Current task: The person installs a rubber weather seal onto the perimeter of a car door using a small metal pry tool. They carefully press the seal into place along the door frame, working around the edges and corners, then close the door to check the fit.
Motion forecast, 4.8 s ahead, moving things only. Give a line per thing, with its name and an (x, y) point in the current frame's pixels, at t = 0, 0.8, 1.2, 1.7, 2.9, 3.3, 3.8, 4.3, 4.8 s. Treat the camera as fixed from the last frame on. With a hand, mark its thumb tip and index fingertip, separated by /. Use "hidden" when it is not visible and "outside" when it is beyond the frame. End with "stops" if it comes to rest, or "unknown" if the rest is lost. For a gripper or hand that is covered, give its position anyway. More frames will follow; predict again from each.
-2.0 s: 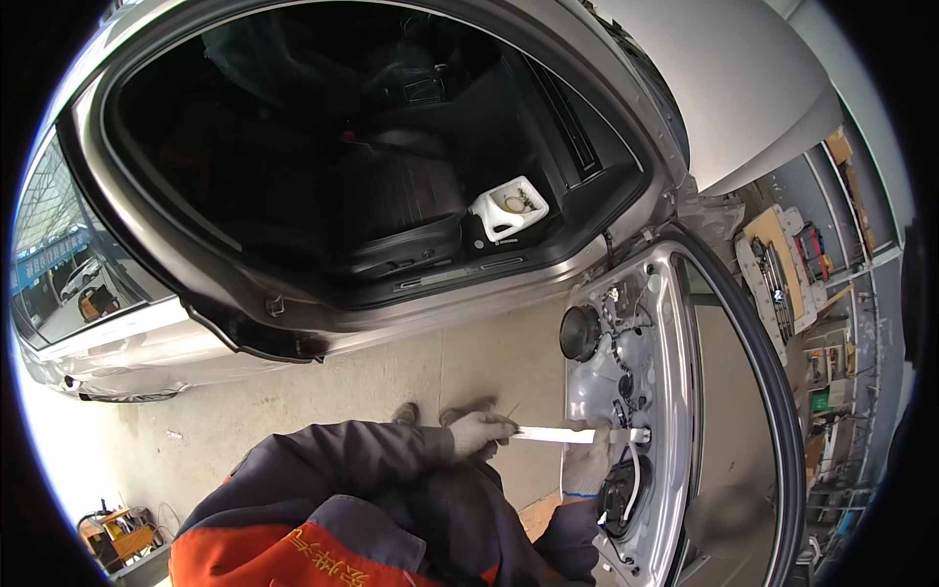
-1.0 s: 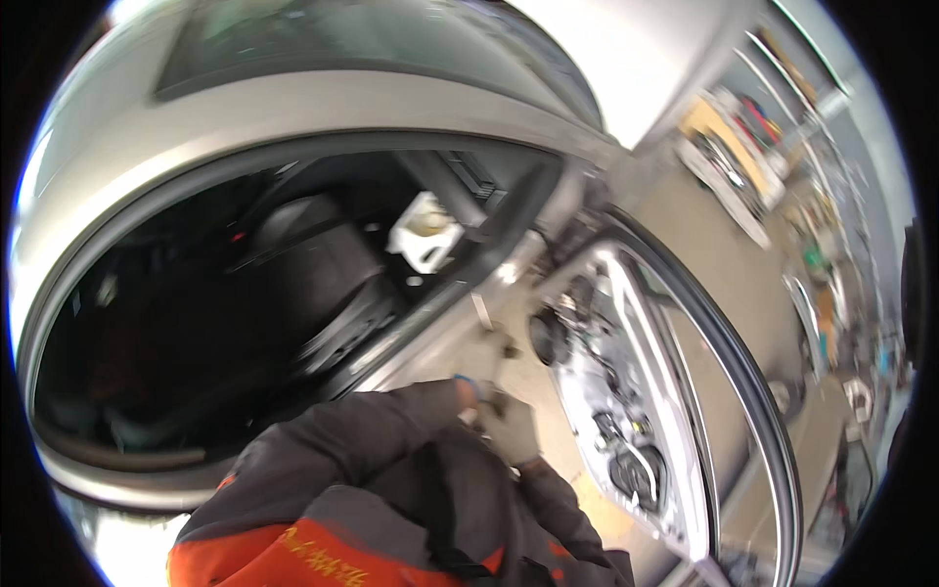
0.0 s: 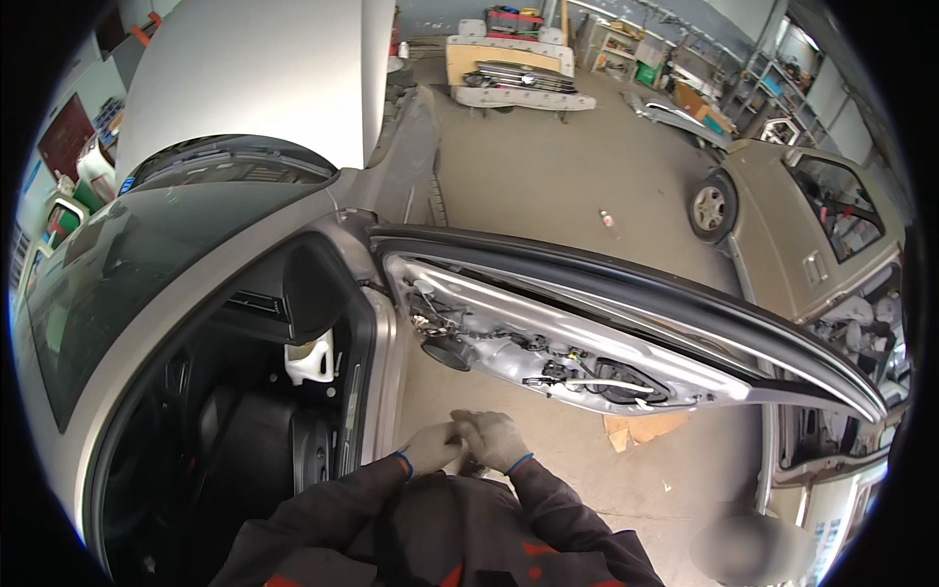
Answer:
flat metal pry tool: (467, 440) (476, 406) (452, 377) hidden (503, 396) (483, 363) (474, 366) (481, 339) (460, 304)
small screwdriver: (455, 418) (544, 440) hidden hidden hidden hidden hidden hidden hidden
left hand: (465, 448)/(461, 441) (468, 370)/(474, 380) (459, 350)/(464, 357) (470, 368)/(473, 375) (375, 256)/(376, 249) (416, 234)/(410, 239) (466, 247)/(468, 253) (511, 288)/(504, 263) (508, 277)/(505, 254)
right hand: (460, 426)/(459, 421) (537, 454)/(534, 458) (514, 489)/(508, 489) (504, 486)/(500, 487) (492, 398)/(493, 405) (481, 361)/(474, 356) (477, 346)/(469, 330) (467, 354)/(467, 344) (432, 321)/(433, 318)

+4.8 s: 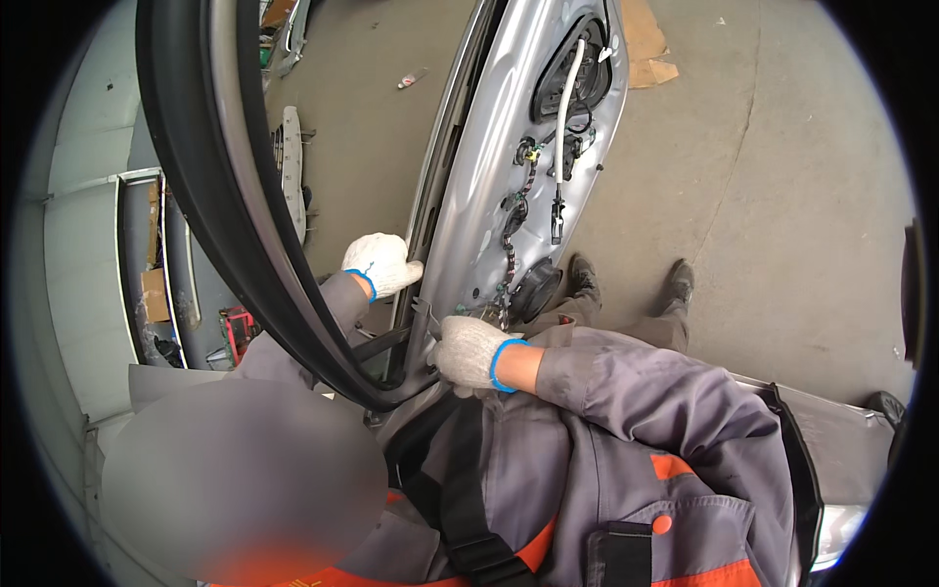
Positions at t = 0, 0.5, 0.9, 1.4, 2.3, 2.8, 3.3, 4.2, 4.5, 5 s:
flat metal pry tool: (443, 338) (429, 371) (440, 374) (453, 361) (458, 355) (464, 349) (464, 350) (462, 345) (461, 350) (444, 356)
left hand: (416, 269)/(392, 268) (420, 273)/(387, 272) (418, 283)/(389, 281) (416, 296)/(388, 295) (421, 290)/(396, 295) (415, 292)/(388, 293) stops
right hand: (460, 377)/(460, 371) (427, 381)/(432, 373) (430, 373)/(435, 364) (447, 370)/(450, 362) (448, 358)/(445, 350) (434, 358)/(442, 341) (443, 352)/(443, 348) (436, 354)/(441, 340) (432, 355)/(434, 346) (430, 360)/(425, 356)

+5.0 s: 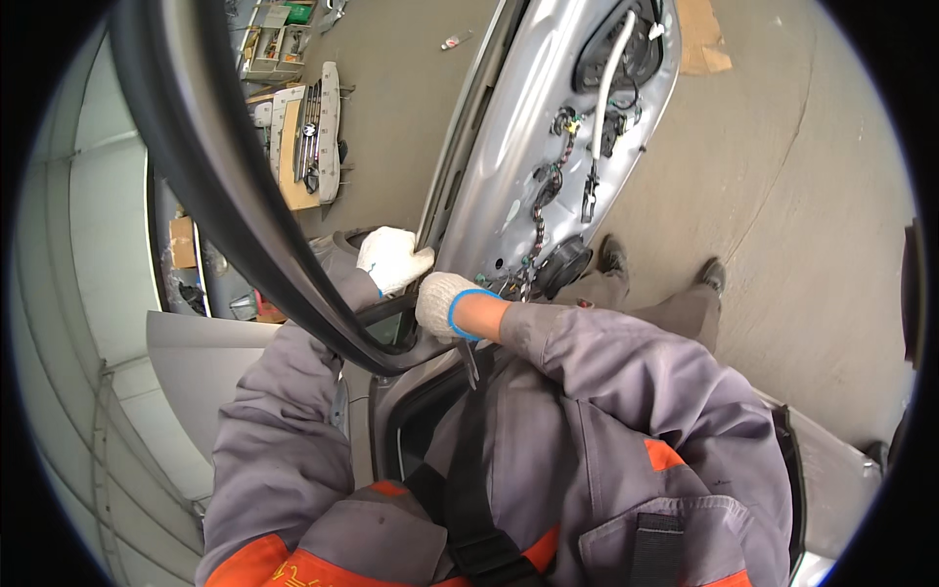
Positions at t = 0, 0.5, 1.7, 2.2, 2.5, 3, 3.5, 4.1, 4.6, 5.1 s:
flat metal pry tool: (456, 326) (452, 348) (476, 330) (473, 319) (466, 306) (468, 310) (475, 305) (464, 286) (470, 290) (460, 295)
left hand: (432, 254)/(405, 259) (433, 258)/(411, 260) (426, 264)/(404, 269) (428, 269)/(411, 273) (428, 270)/(412, 271) (435, 247)/(414, 244) (434, 242)/(409, 244) (432, 244)/(412, 235) (433, 238)/(414, 229) (420, 231)/(407, 234)
right hand: (440, 329)/(436, 324) (432, 335)/(437, 331) (443, 339)/(443, 330) (455, 318)/(458, 310) (435, 302)/(442, 295) (447, 303)/(456, 297) (440, 291)/(451, 288) (438, 273)/(441, 267) (444, 272)/(447, 257) (435, 280)/(434, 270)

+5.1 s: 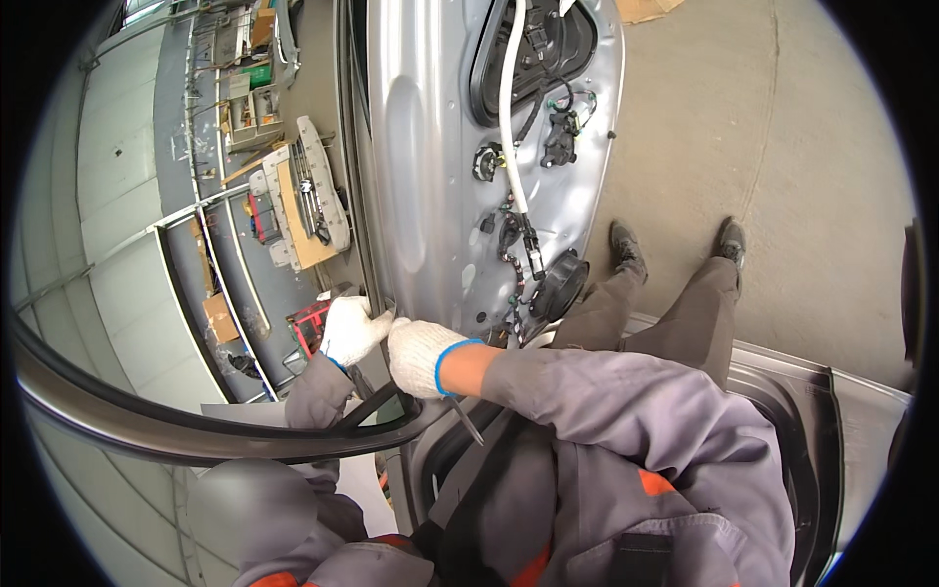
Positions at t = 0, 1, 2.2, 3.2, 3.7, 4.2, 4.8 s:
flat metal pry tool: (434, 373) (438, 364) (460, 354) (446, 277) (456, 281) (465, 263) (454, 262)
long window seal trim strip: (357, 169) (357, 169) (357, 169) (357, 169) (359, 166) (360, 200) (361, 172)
left hand: (393, 310)/(384, 313) (406, 309)/(391, 310) (407, 315)/(399, 310) (396, 266)/(371, 256) (390, 239)/(373, 231) (390, 237)/(374, 227) (387, 221)/(374, 215)
right hand: (406, 368)/(406, 354) (416, 362)/(417, 355) (425, 354)/(429, 341) (439, 305)/(443, 290) (443, 298)/(445, 283) (442, 281)/(448, 268) (441, 273)/(441, 263)

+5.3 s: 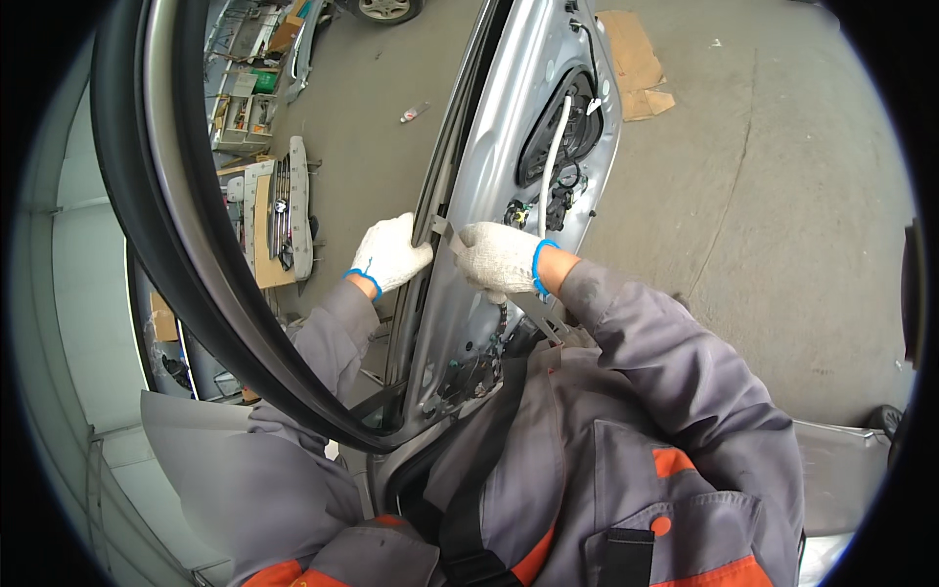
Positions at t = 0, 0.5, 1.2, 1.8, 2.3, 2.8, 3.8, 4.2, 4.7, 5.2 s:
flat metal pry tool: (493, 276) (501, 234) (486, 238) (497, 234) (495, 238) (520, 203) (504, 216) (516, 210) (495, 149) (472, 173)
long window seal trim strip: (431, 191) (432, 177) (443, 146) (443, 151) (448, 139) (447, 131) (458, 88) (456, 86) (461, 65) (465, 22)
left hand: (427, 242)/(417, 233) (428, 244)/(416, 235) (436, 205)/(419, 194) (435, 203)/(427, 188) (441, 194)/(415, 178) (443, 182)/(431, 168) (454, 171)/(428, 167) (450, 169)/(431, 166) (446, 177)/(433, 170) (446, 179)/(433, 161)
right hand: (471, 293)/(473, 280) (469, 239)/(476, 236) (473, 245)/(480, 240) (465, 219)/(465, 223) (459, 225)/(464, 237) (484, 184)/(490, 195) (487, 223)/(486, 217) (494, 195)/(487, 202) (483, 158)/(487, 149) (438, 107)/(453, 108)

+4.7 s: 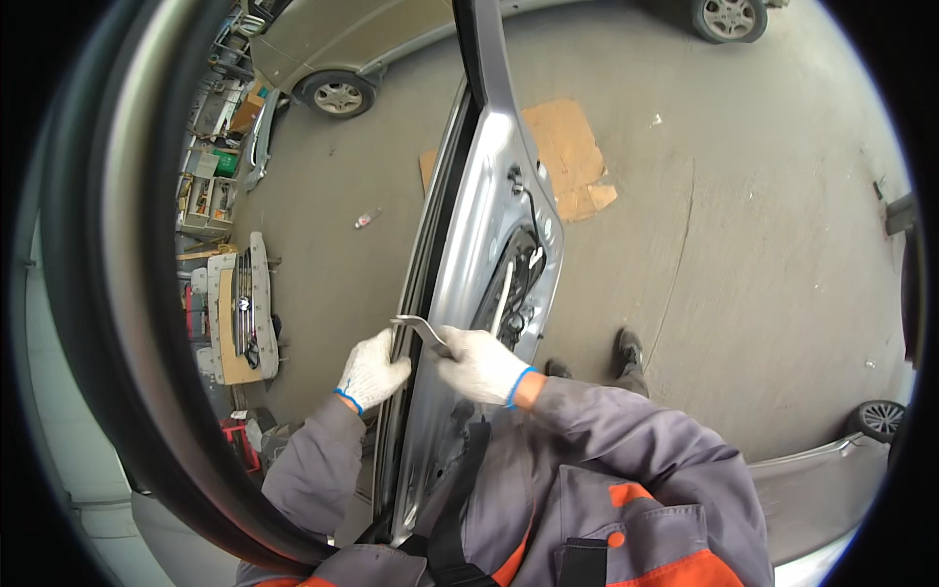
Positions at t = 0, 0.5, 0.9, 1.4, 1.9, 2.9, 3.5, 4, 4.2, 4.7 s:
flat metal pry tool: (446, 349) (428, 366) (415, 378) (401, 392) (385, 405) (347, 402) (300, 410) (294, 403) (303, 398) hidden
long window seal trim strip: (411, 293) (429, 255) (415, 329) (401, 413) (369, 477) (331, 515) (287, 514) (272, 522) (277, 543) outside
left hand: (405, 360)/(393, 350) (406, 364)/(392, 344) (405, 446)/(386, 428) (393, 489)/(394, 480) (328, 528)/(339, 525) (320, 570)/(326, 562) (268, 560)/(268, 543) (251, 565)/(256, 558) (252, 586)/(258, 578) outside
right hand: (436, 362)/(439, 346) (393, 302)/(406, 298) (395, 316)/(409, 306) (410, 412)/(399, 400) (400, 420)/(383, 412) (347, 421)/(372, 398) (292, 430)/(324, 404) (291, 414)/(324, 392) (308, 396)/(305, 396) (262, 458)/(240, 461)

